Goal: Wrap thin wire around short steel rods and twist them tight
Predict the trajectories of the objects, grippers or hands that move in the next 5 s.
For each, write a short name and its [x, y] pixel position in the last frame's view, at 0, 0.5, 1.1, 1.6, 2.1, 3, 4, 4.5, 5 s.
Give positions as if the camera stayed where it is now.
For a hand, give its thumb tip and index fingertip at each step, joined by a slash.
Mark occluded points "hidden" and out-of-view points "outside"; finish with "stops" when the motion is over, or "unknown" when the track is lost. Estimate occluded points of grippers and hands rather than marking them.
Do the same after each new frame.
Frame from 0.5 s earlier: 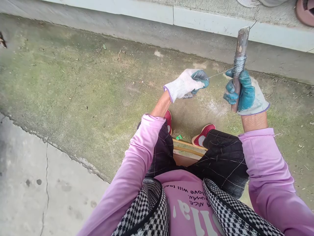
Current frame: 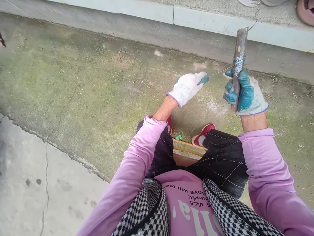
dark rod with wire coil: [238, 68] [241, 67] [241, 67] [243, 66] [244, 66] [242, 68] [215, 84] [218, 81] [219, 81]
lighter brown rod with wire coil: [189, 100] [190, 105] hidden hidden [196, 102] [197, 107] [187, 108] hidden hidden
left hand: [200, 83]/[205, 79] [210, 85]/[212, 88] [206, 87]/[207, 88] [211, 80]/[212, 84] [211, 79]/[214, 78] [212, 95]/[215, 97] [205, 94]/[206, 98] [212, 88]/[210, 91] [206, 86]/[208, 88]
right hand: [236, 71]/[226, 75] [236, 71]/[230, 73] [238, 70]/[229, 73] [237, 71]/[228, 75] [239, 70]/[230, 74] [239, 72]/[230, 80] [210, 92]/[221, 96] [212, 89]/[223, 94] [209, 91]/[219, 89]

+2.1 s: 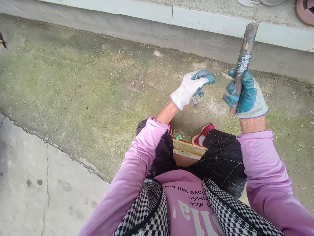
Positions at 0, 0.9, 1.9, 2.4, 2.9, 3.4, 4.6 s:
dark rod with wire coil: [243, 66] [241, 68] [214, 84] [216, 81] [218, 81] [221, 75] [220, 76]
lighter brown rod with wire coil: [195, 102] [196, 107] [187, 108] hidden hidden hidden [171, 94]
left hand: [210, 79]/[213, 78] [212, 95]/[214, 97] [205, 94]/[205, 98] [211, 88]/[209, 91] [206, 86]/[208, 88] [203, 90]/[204, 91] [207, 88]/[206, 88]
right hand: [238, 70]/[229, 74] [238, 72]/[229, 80] [210, 92]/[221, 96] [211, 89]/[222, 94] [208, 91]/[218, 89] [200, 83]/[205, 80] [203, 86]/[212, 85]

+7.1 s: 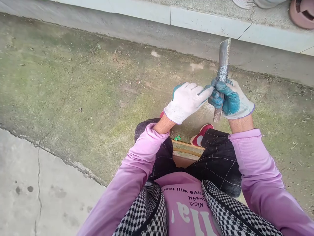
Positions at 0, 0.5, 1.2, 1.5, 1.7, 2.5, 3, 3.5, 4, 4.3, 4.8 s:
dark rod with wire coil: [222, 77] [222, 78] [222, 80] [222, 84] [222, 87] [220, 82] [214, 89] [220, 85] [223, 85] [224, 88] [224, 91]
lighter brown rod with wire coil: hidden hidden hidden [201, 114] [196, 125] [193, 121] [192, 119] [186, 117] [186, 121] [186, 123] [186, 127]
left hand: [201, 94]/[209, 90] [203, 94]/[207, 91] [205, 93]/[206, 95] [208, 86]/[198, 93] [207, 90]/[201, 96] [202, 93]/[203, 93] [205, 92]/[197, 97] [209, 90]/[201, 94] [204, 99]/[204, 100] [206, 100]/[204, 102] [214, 98]/[200, 100]
right hand: [210, 85]/[214, 88] [205, 89]/[213, 88] [203, 92]/[213, 91] [200, 94]/[212, 93] [201, 99]/[212, 95] [204, 95]/[211, 93] [201, 101]/[212, 98] [198, 93]/[210, 95] [202, 98]/[212, 98] [202, 102]/[213, 100] [204, 102]/[214, 102]

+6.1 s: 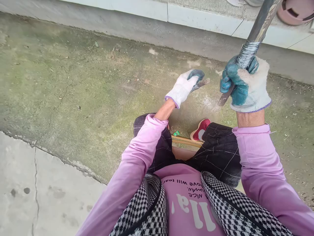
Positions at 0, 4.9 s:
lighter brown rod with wire coil: [197, 85] [183, 78]
left hand: [203, 76]/[205, 76] [187, 54]/[191, 60]

